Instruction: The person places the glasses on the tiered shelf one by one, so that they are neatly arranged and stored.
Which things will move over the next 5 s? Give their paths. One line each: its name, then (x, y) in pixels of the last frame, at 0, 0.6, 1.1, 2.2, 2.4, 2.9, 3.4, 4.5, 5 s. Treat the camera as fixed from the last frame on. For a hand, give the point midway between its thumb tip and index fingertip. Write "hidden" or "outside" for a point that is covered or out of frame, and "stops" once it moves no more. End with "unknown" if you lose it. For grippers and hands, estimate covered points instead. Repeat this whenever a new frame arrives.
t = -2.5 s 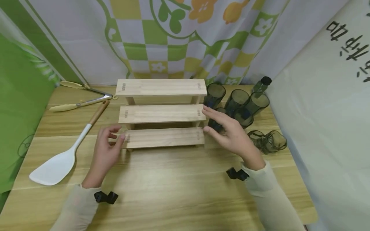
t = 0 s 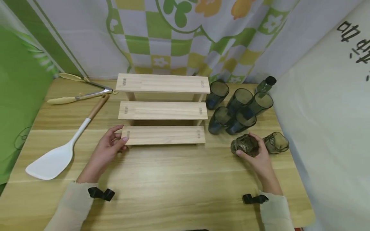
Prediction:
faceted smoky glass: (244, 145) (236, 145) (177, 100) (128, 71) stops
faceted smoky glass: (276, 143) (276, 143) (276, 143) (276, 143) (276, 143) (276, 143) (270, 144) (266, 146) (267, 136)
right hand: (245, 141) (234, 140) (172, 97) (174, 72) (216, 92) (272, 127) (276, 134) (268, 142) (267, 130)

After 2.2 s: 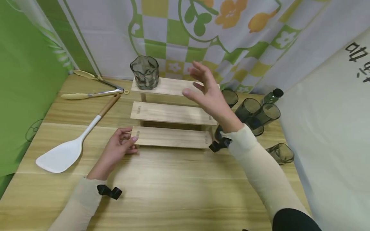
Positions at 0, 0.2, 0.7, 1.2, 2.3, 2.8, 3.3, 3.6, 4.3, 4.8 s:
faceted smoky glass: (281, 154) (281, 154) (281, 154) (277, 153) (272, 155) (275, 145) (233, 110) (213, 92) (204, 79) (206, 79)
right hand: (191, 77) (230, 99) (279, 137) (283, 144) (274, 151) (275, 139) (231, 105) (211, 86) (204, 72) (219, 79)

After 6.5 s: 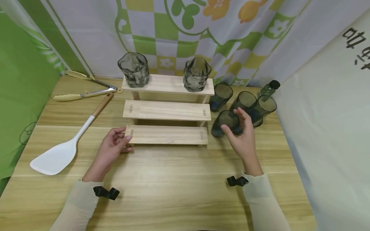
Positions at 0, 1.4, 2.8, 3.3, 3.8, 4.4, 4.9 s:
tall smoky blue tumbler: (224, 124) (225, 127) (153, 102) (138, 97) stops
right hand: (232, 118) (229, 122) (152, 94) (136, 90) (142, 93) (219, 109) (255, 116)

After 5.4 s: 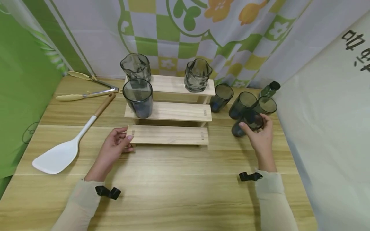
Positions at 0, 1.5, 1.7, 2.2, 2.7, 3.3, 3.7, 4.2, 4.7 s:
tall smoky blue tumbler: (247, 124) (247, 124) (242, 120) (203, 102) (198, 100) stops
smoky blue tumbler: (266, 107) (266, 107) (266, 107) (266, 107) (266, 107) (266, 107) (266, 107) (259, 109) (260, 111)
right hand: (252, 117) (250, 117) (244, 111) (202, 94) (199, 93) (239, 93) (274, 101) (266, 104) (266, 106)

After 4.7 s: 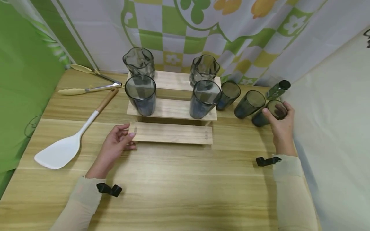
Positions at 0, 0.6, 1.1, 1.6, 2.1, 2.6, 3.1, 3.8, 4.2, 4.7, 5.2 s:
smoky blue tumbler: (270, 113) (266, 122) (211, 144) (145, 133) (143, 129) stops
right hand: (275, 106) (270, 116) (209, 143) (143, 133) (146, 127) (147, 126) (205, 130) (254, 93) (253, 98) (252, 100) (253, 105)

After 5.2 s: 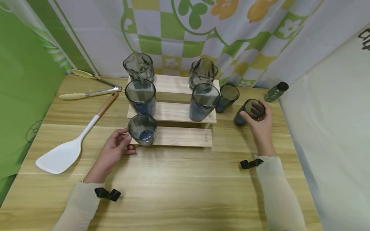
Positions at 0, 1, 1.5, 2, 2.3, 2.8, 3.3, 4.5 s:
smoky blue tumbler: (250, 112) (189, 136) (180, 127) stops
smoky blue tumbler: (228, 98) (228, 98) (228, 98) (228, 98) (228, 98) (228, 98) (229, 101) (208, 131)
right hand: (252, 106) (188, 134) (179, 127) (210, 129) (241, 98) (230, 92) (230, 95) (209, 125)

